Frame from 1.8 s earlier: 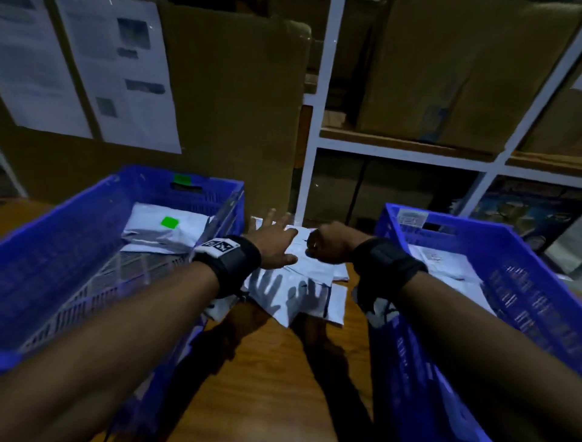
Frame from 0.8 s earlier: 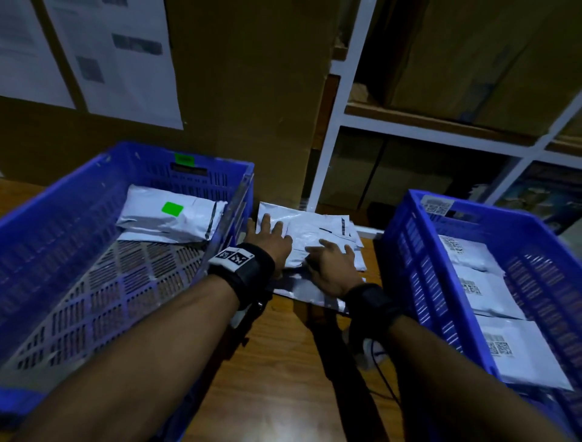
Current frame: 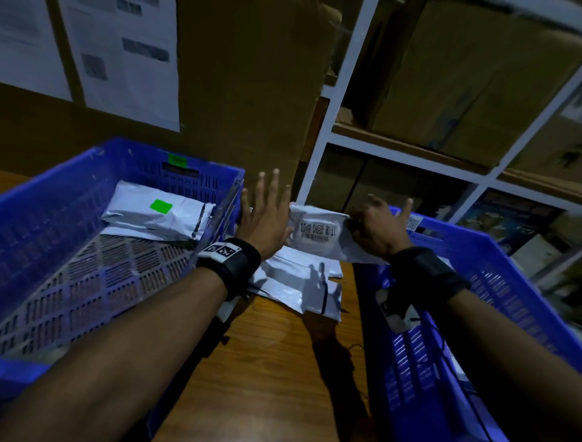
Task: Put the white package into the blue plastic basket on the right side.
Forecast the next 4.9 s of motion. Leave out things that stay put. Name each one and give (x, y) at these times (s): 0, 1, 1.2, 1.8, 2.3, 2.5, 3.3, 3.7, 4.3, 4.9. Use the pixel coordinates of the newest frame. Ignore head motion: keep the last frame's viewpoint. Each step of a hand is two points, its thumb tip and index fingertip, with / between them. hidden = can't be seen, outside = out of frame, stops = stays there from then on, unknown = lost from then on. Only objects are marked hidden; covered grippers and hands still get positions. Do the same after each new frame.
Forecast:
white package with barcode label: (326, 235) (472, 260) (488, 264) (482, 292) (474, 284) (468, 253) (488, 279) (473, 313) (459, 352) (462, 350)
left hand: (292, 226)/(288, 185) (492, 259)/(481, 211) (532, 280)/(477, 271) (539, 265)/(477, 281) (525, 254)/(478, 277) (478, 278)/(471, 277) (486, 285)/(485, 283) (478, 300)/(474, 294) (460, 377)/(452, 323) (478, 404)/(460, 329)
right hand: (350, 225)/(349, 225) (530, 259)/(524, 267) (545, 266)/(542, 278) (547, 285)/(543, 295) (520, 282)/(513, 292) (502, 301)/(484, 301) (525, 287)/(526, 285) (503, 329)/(490, 302) (481, 363)/(472, 344) (481, 367)/(468, 324)

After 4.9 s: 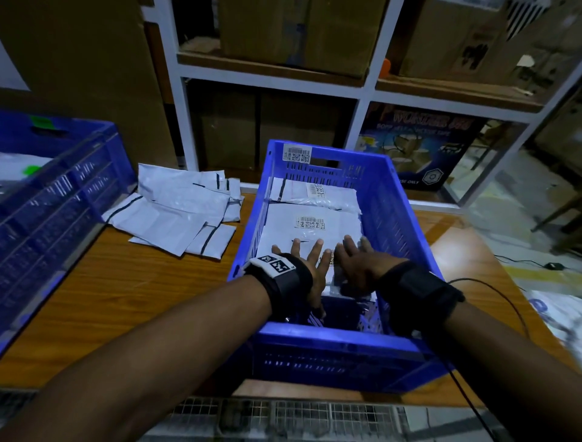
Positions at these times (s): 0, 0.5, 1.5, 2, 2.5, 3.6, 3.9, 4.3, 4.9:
left hand: (325, 316)/(327, 250) (326, 322)/(324, 254) (321, 311)/(320, 248) (318, 305)/(316, 245) (319, 314)/(328, 253) (317, 310)/(318, 242) (332, 249)/(332, 199) (262, 186)/(263, 139) (139, 203)/(144, 180)
right hand: (338, 282)/(339, 246) (325, 302)/(334, 254) (338, 299)/(335, 257) (341, 291)/(339, 263) (338, 297)/(334, 261) (330, 285)/(338, 250) (342, 234)/(339, 204) (275, 174)/(278, 140) (158, 195)/(174, 185)

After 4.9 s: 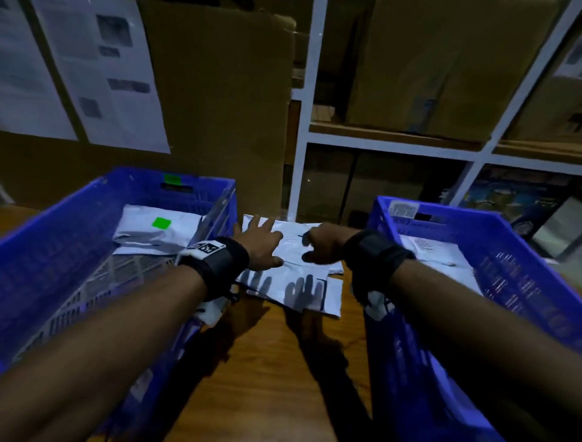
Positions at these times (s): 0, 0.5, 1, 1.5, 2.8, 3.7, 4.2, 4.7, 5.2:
white package with barcode label: (280, 283) (272, 279) (279, 257) (316, 224) (538, 207) (510, 270) (455, 280) (446, 280) (450, 282)
left hand: (282, 262)/(278, 237) (275, 275)/(276, 248) (260, 259)/(263, 254) (276, 233)/(267, 193) (503, 226)/(481, 234) (503, 220)/(485, 234) (463, 319)/(447, 275) (466, 300)/(439, 277) (456, 301)/(433, 279)
right hand: (303, 254)/(308, 243) (279, 300)/(280, 285) (302, 256)/(299, 245) (339, 211)/(348, 213) (515, 255)/(532, 205) (505, 267)/(500, 261) (468, 289)/(457, 267) (454, 294)/(449, 273) (446, 293)/(447, 274)

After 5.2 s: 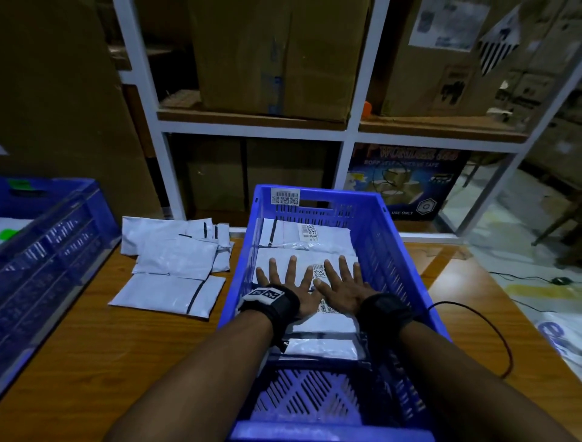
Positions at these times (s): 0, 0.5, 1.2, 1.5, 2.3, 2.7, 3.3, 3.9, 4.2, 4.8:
left hand: (321, 290)/(309, 268) (330, 335)/(311, 267) (311, 357)/(310, 276) (316, 361)/(311, 277) (335, 375)/(315, 298) (328, 367)/(310, 297) (323, 369)/(305, 293) (311, 304)/(310, 265) (321, 284)/(309, 260) (315, 288)/(303, 272)
right hand: (314, 282)/(325, 262) (314, 299)/(322, 267) (327, 354)/(321, 289) (326, 368)/(321, 290) (316, 365)/(319, 299) (323, 372)/(319, 303) (328, 366)/(318, 295) (330, 300)/(335, 280) (316, 273)/(319, 254) (313, 289)/(312, 273)

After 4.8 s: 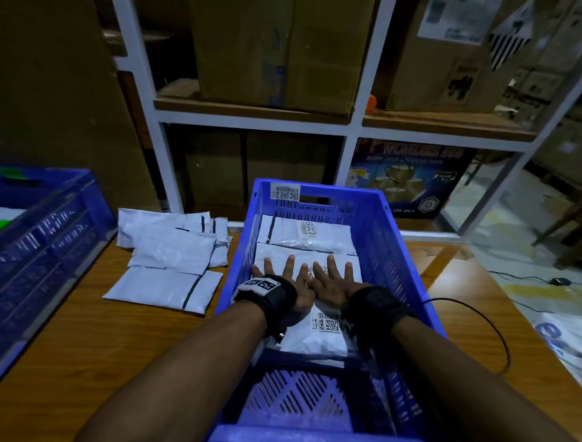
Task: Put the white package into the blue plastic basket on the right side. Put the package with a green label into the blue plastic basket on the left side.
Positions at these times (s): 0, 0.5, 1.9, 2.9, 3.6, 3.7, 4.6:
white package with green label: (164, 289) (164, 289) (164, 289) (143, 286) (126, 288) (115, 262) outside
left hand: (314, 285)/(301, 270) (318, 264)/(302, 237) (294, 201)/(284, 188) (128, 295)/(132, 256) (109, 277)/(124, 262) (104, 257)/(110, 224) (18, 229)/outside
right hand: (311, 287)/(311, 270) (320, 255)/(323, 244) (301, 187)/(308, 188) (152, 297)/(164, 281) (134, 284)/(151, 271) (135, 261)/(152, 252) (25, 159)/(50, 190)

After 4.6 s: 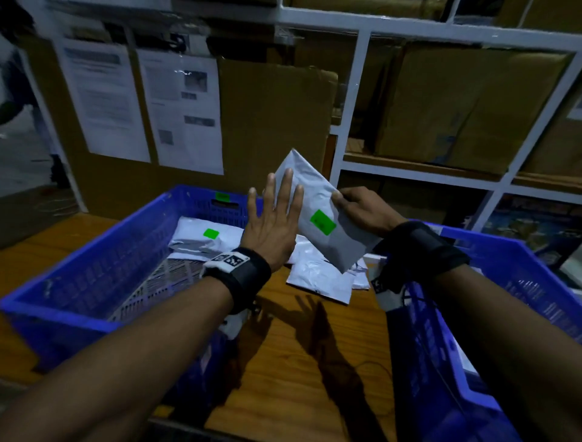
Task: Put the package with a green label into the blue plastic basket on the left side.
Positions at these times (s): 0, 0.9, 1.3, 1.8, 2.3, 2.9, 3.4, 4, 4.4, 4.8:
white package with green label: (320, 214) (175, 174) (163, 198) (185, 233) (193, 271) stops
left hand: (289, 237)/(296, 185) (225, 218)/(218, 195) (193, 227)/(200, 223) (173, 246)/(192, 227) (179, 286)/(188, 263) (181, 298)/(190, 273) (184, 301)/(182, 269) (186, 294)/(191, 272) (185, 308)/(190, 270) (185, 310)/(191, 271)
right hand: (332, 193)/(337, 214) (188, 180)/(198, 196) (153, 195)/(161, 212) (195, 245)/(207, 232) (202, 275)/(214, 269) (188, 286)/(199, 268) (178, 292)/(197, 271) stops

